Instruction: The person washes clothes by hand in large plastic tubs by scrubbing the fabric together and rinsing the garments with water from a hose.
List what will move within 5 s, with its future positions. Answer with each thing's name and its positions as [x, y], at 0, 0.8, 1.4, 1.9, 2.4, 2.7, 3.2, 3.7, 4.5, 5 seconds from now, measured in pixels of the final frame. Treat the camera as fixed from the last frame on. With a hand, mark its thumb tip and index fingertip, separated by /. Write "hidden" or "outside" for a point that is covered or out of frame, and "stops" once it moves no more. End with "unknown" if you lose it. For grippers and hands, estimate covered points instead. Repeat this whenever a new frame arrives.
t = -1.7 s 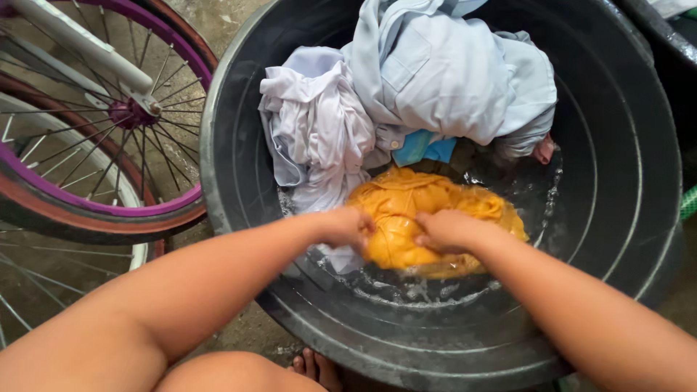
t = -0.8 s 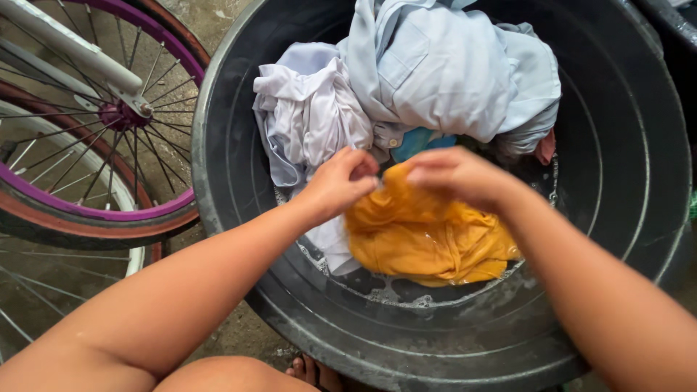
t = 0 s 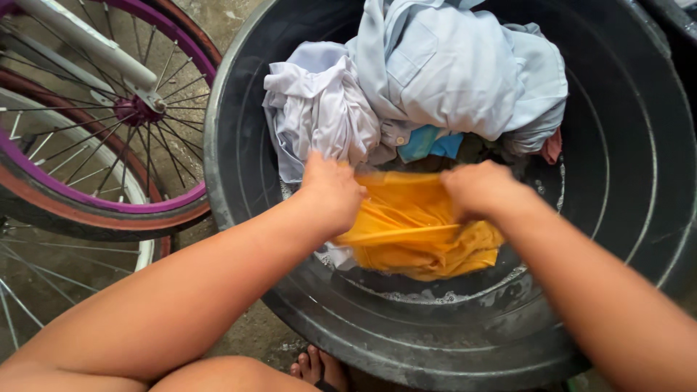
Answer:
yellow-orange garment: [414, 223] [408, 232] [455, 197] [422, 244] [413, 228] [447, 208] [507, 117] [437, 216] [419, 133] [381, 144]
left hand: [338, 212]/[348, 200] [356, 244]/[392, 216] [357, 139]/[352, 131] [404, 204]/[403, 187] [403, 190]/[399, 173] [475, 175]/[400, 127] [429, 162]/[415, 153] [416, 222]/[414, 183] [359, 108]/[363, 74] [323, 92]/[326, 82]
right hand: [459, 226]/[446, 188] [425, 270]/[398, 197] [555, 153]/[570, 145] [415, 234]/[419, 202] [411, 220]/[420, 180] [435, 115]/[427, 123] outside [464, 227]/[454, 191] [498, 124]/[494, 113] [464, 171]/[437, 132]

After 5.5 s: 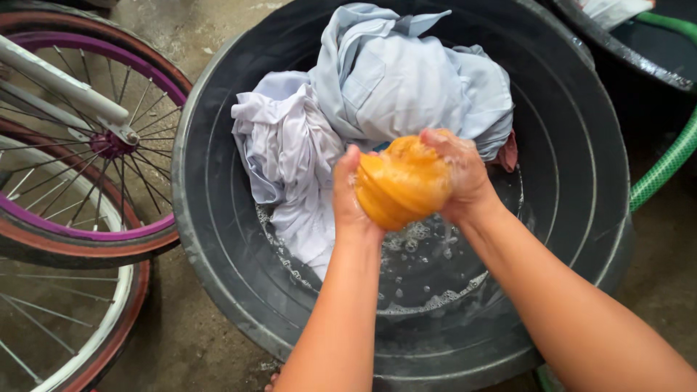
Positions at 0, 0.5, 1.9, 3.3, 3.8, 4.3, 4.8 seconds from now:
yellow-orange garment: [401, 183] [420, 181] outside stops
white garment: [300, 163] [300, 163] [300, 163] [359, 234] [418, 277] hidden hidden
green garden hose: [673, 158] [673, 158] [673, 158] [673, 158] [673, 158] [673, 158] [649, 138]
left hand: [350, 147]/[369, 150] [404, 154]/[399, 155] outside [431, 234]/[435, 221] [421, 231]/[425, 218] outside outside
right hand: [432, 135]/[420, 143] [454, 129]/[409, 128] outside [420, 185]/[437, 175] [439, 153]/[444, 147] outside [617, 108]/[635, 75]

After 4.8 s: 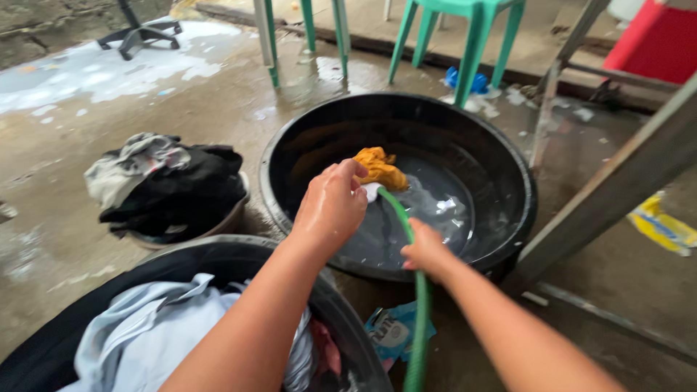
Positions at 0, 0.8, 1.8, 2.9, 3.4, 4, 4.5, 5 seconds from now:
green garden hose: [420, 285] [594, 235] [360, 381] stops
left hand: [360, 189]/[362, 175] [327, 197]/[330, 189] [232, 348]/[238, 320] outside outside outside outside outside
right hand: [405, 252]/[407, 220] [542, 215]/[515, 179] [230, 387]/[209, 346] outside outside outside outside outside

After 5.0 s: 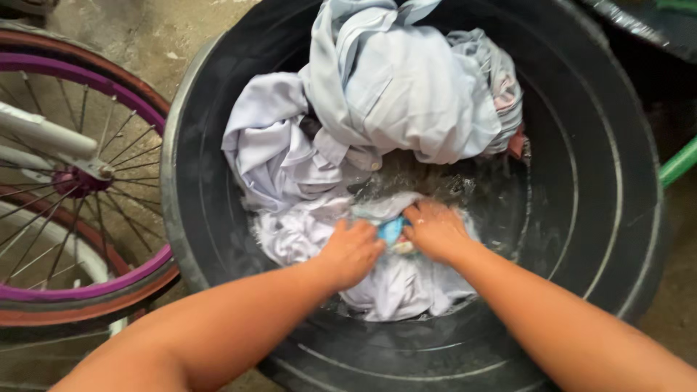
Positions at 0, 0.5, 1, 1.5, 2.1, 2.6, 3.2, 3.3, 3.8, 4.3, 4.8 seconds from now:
small bright blue cloth: [392, 231] [392, 208] [380, 233] [386, 222] [415, 188] [379, 184] [384, 205] [381, 201] [414, 176] outside [684, 16]
white garment: [381, 278] [381, 278] [381, 278] [381, 278] [381, 278] [381, 278] [381, 278] [381, 278] [381, 278] [381, 278] [406, 263]
left hand: [366, 247]/[367, 241] [368, 164]/[363, 170] [371, 269]/[373, 223] [398, 261]/[395, 193] [422, 199]/[426, 159] [400, 169]/[387, 153] [420, 175]/[411, 197] [407, 162]/[400, 191] [415, 141]/[397, 126] outside [409, 230]/[416, 214]
right hand: [403, 233]/[406, 213] [435, 189]/[435, 177] [398, 252]/[399, 227] [408, 227]/[408, 219] [393, 220]/[394, 202] [389, 215]/[403, 178] [368, 257]/[370, 222] [359, 246]/[370, 229] [386, 200]/[424, 169] outside [455, 265]/[456, 230]

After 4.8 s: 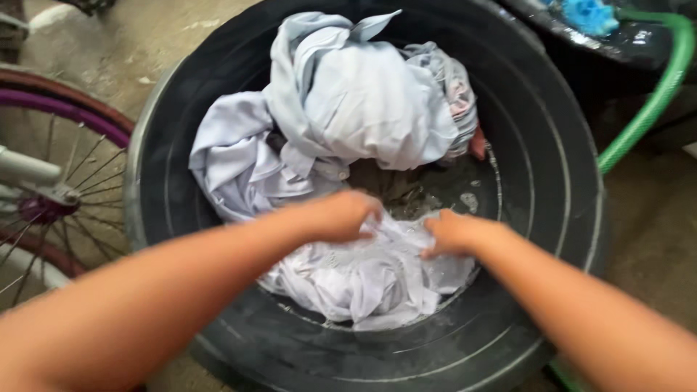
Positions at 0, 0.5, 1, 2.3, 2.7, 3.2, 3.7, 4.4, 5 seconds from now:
white garment: [370, 272] [354, 257] [358, 259] [348, 176] [338, 179] [359, 216] [348, 240] [355, 231] [507, 40]
left hand: [374, 239]/[379, 222] [317, 238]/[303, 233] [328, 289]/[335, 239] [285, 141]/[298, 123] [247, 151]/[308, 146] [340, 193]/[342, 182] [325, 194]/[341, 196] [329, 183]/[332, 196] outside
right hand: [422, 268]/[421, 233] [440, 205]/[458, 177] [412, 247]/[394, 226] [389, 173]/[385, 137] [360, 170]/[354, 147] [394, 170]/[342, 183] [360, 201]/[340, 202] [359, 206]/[364, 210] [620, 16]/[573, 20]

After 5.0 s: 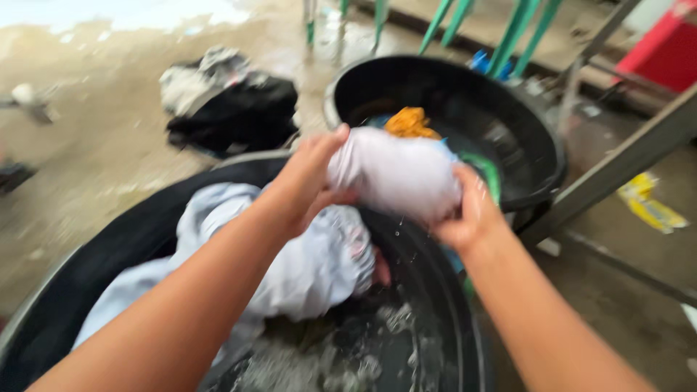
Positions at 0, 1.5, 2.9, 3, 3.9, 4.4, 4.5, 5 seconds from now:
white garment: [397, 174] [423, 148] stops
pale blue collared shirt: [294, 256] [316, 354] outside [319, 389] [332, 372] [306, 366] [307, 371] [296, 384]
grey and pink striped garment: [354, 248] [354, 248] [354, 248] [354, 248] [354, 248] [349, 228] [353, 236] [371, 239]
left hand: [340, 129]/[341, 134] [281, 389]/[290, 318] outside/[278, 350] outside/[255, 341] [339, 329]/[335, 273] [359, 371]/[350, 308] [349, 368]/[347, 309] [349, 358]/[350, 331]
right hand: [453, 166]/[429, 166] [363, 274]/[366, 266] [339, 366]/[346, 340] [344, 346]/[358, 335] [389, 267]/[390, 241] [377, 294]/[381, 289] [368, 321]/[374, 310] [375, 322]/[377, 317]

